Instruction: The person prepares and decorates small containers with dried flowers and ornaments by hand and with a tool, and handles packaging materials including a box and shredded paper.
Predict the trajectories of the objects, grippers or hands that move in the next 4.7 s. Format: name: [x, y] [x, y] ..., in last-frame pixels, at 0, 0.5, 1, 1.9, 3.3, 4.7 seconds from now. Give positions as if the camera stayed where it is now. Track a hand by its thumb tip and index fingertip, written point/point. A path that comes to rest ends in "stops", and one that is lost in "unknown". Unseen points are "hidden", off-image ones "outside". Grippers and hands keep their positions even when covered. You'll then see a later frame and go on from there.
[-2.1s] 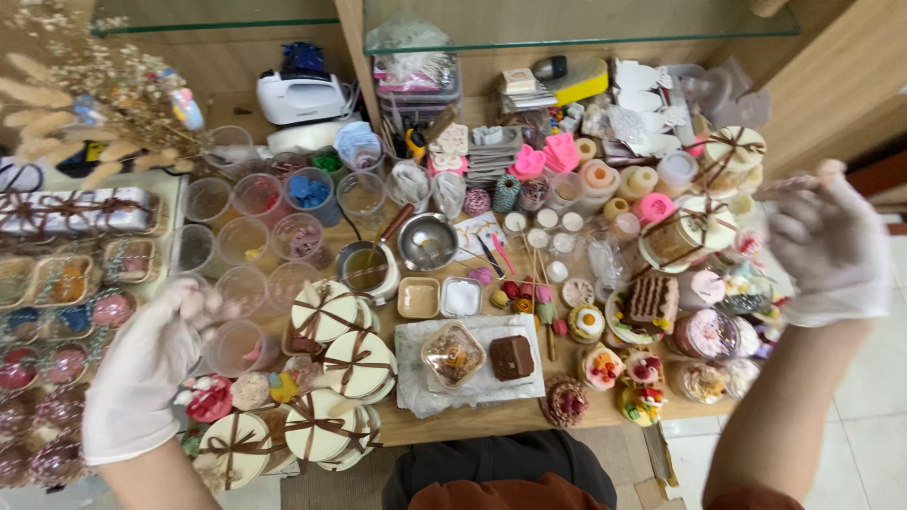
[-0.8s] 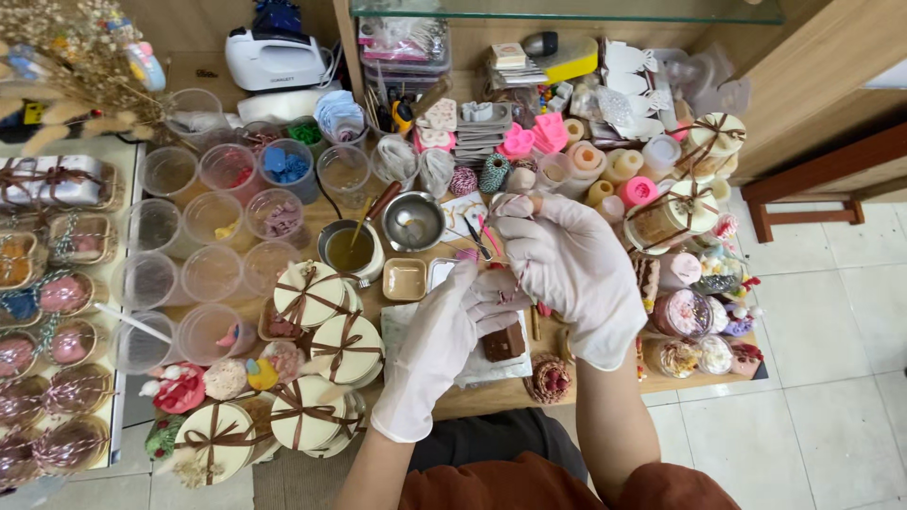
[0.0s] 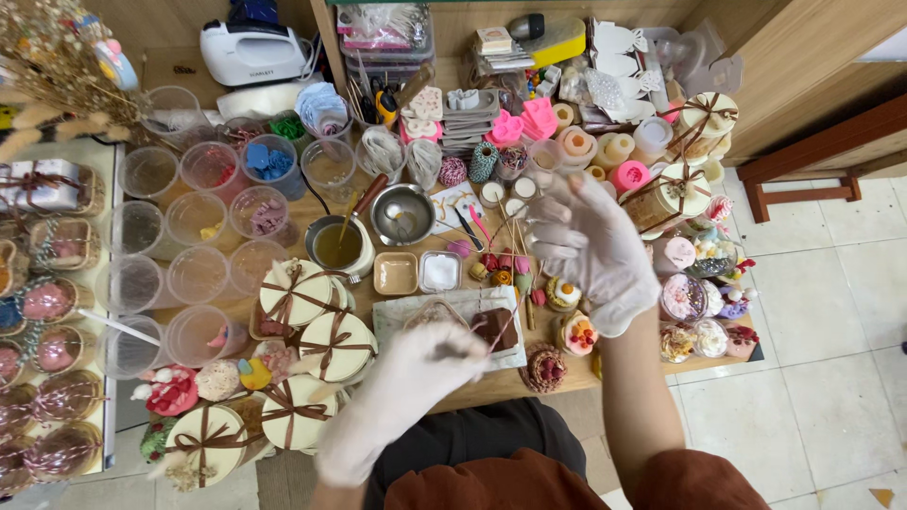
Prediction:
red and white striped twine: [507, 309] [475, 382] [423, 374] [417, 359] [432, 322] [361, 320]
small square candle container with clear lid: [437, 326] [437, 326] [437, 326] [437, 326] [430, 331] [326, 289]
left hand: [470, 370]/[472, 366] [361, 487]/[364, 479] [375, 465]/[373, 460] [423, 362]/[423, 365] [433, 336]/[421, 310] [307, 293]/[313, 272]
right hand: [578, 180]/[548, 180] [578, 290]/[580, 283] [475, 285]/[474, 300] [423, 353]/[414, 346] [440, 319]/[432, 296] [394, 330]/[396, 316]

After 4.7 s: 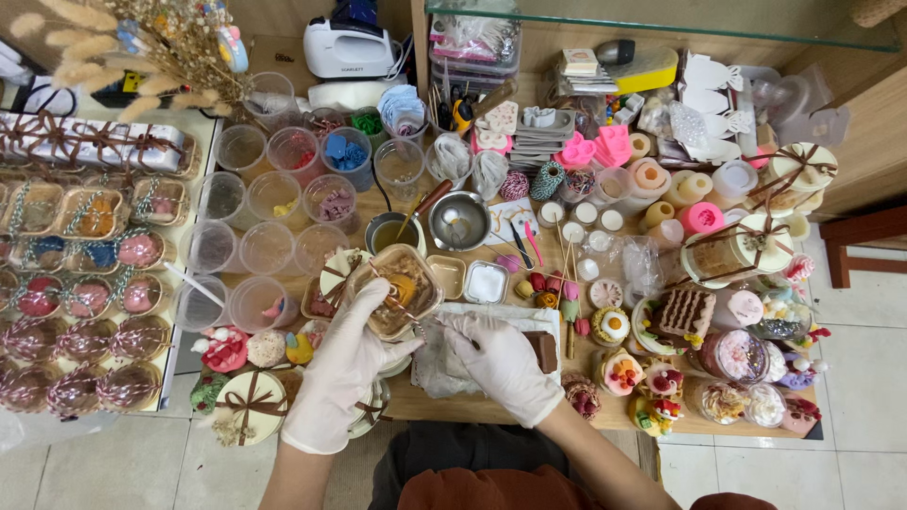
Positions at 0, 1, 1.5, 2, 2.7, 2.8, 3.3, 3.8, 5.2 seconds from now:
red and white striped twine: [421, 323] [410, 312] [408, 318] [439, 331] [467, 346] [470, 344] [465, 342] [473, 340] [498, 337]
small square candle container with clear lid: [395, 289] [408, 288] [414, 313] [441, 335] [470, 349] [471, 347] [466, 346] [473, 346] [481, 341]
left hand: [379, 290]/[385, 271] [384, 286]/[399, 270] [395, 303]/[411, 288] [436, 329]/[438, 307] [449, 347]/[448, 325] [452, 347]/[449, 327] [447, 337]/[447, 333] [459, 336]/[450, 326] [473, 317]/[486, 321]
right hand: [449, 338]/[452, 325] [471, 343]/[459, 322] [438, 339]/[425, 322] [468, 325]/[474, 323] [491, 332]/[487, 314] [491, 331]/[489, 318] [520, 318]/[523, 316] [533, 322]/[535, 315] [555, 333]/[566, 327]

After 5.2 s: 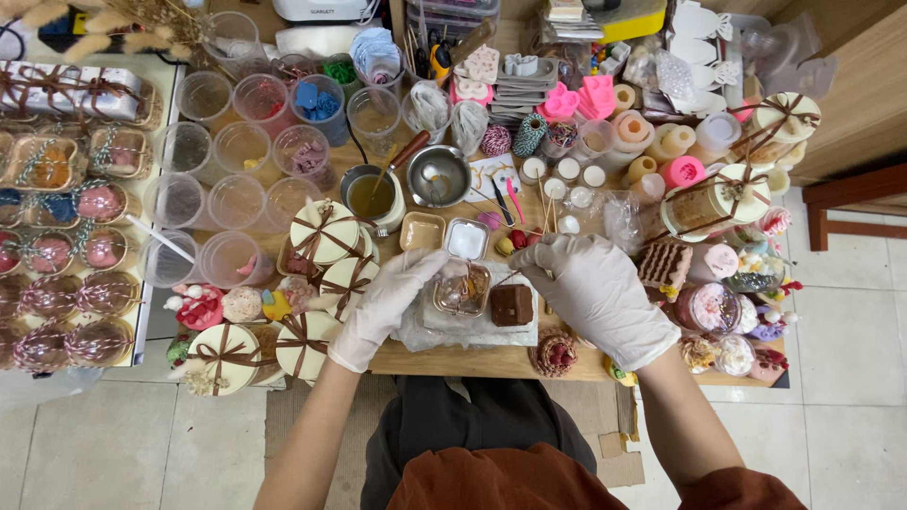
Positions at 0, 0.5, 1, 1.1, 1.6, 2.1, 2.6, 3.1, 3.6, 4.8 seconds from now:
left hand: [442, 257]/[457, 263] [443, 257]/[462, 271] [471, 272]/[482, 258] [474, 273]/[484, 257] [465, 268]/[472, 263] [457, 269]/[448, 266] [445, 275]/[452, 261] [409, 330]/[409, 322] [401, 334]/[407, 318] [441, 301]/[431, 296]
right hand: [523, 268]/[535, 264] [496, 271]/[504, 266] [483, 262]/[485, 256] [472, 261]/[465, 251] [476, 260]/[467, 253] [491, 270]/[478, 259] [465, 266]/[462, 262] [507, 244]/[504, 247] [500, 252]/[501, 247] [479, 279]/[482, 268]

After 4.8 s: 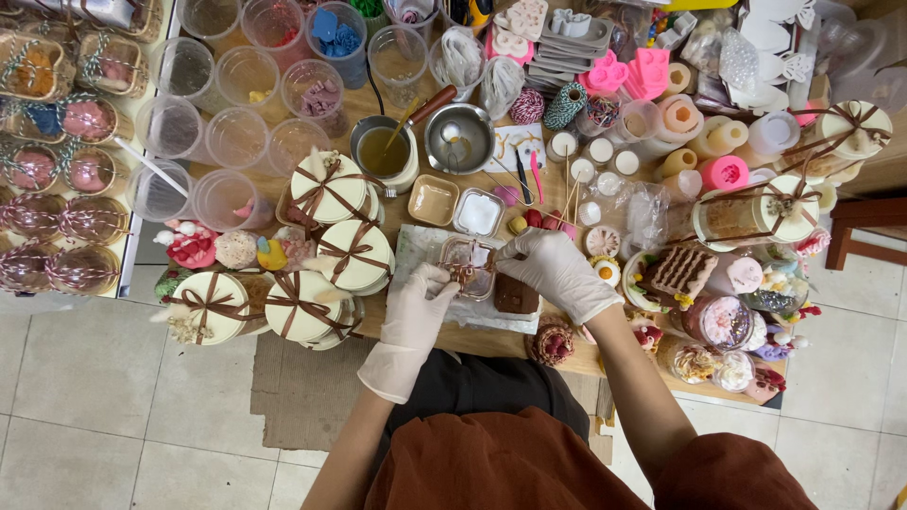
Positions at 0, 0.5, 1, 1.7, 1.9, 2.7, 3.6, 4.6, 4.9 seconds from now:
left hand: [457, 284]/[446, 277] [455, 295]/[451, 293] [452, 293]/[448, 289] [468, 298]/[465, 293] [476, 276]/[471, 273] [471, 268]/[472, 255] [472, 273]/[474, 271] [471, 265]/[464, 261] [469, 263]/[470, 259]
right hand: [501, 268]/[505, 255] [499, 255]/[505, 251] [488, 248]/[496, 242] [484, 239]/[489, 236] [488, 241]/[490, 235] [494, 256]/[488, 252] [487, 270]/[477, 255] [489, 260]/[487, 258] [493, 268]/[489, 265]

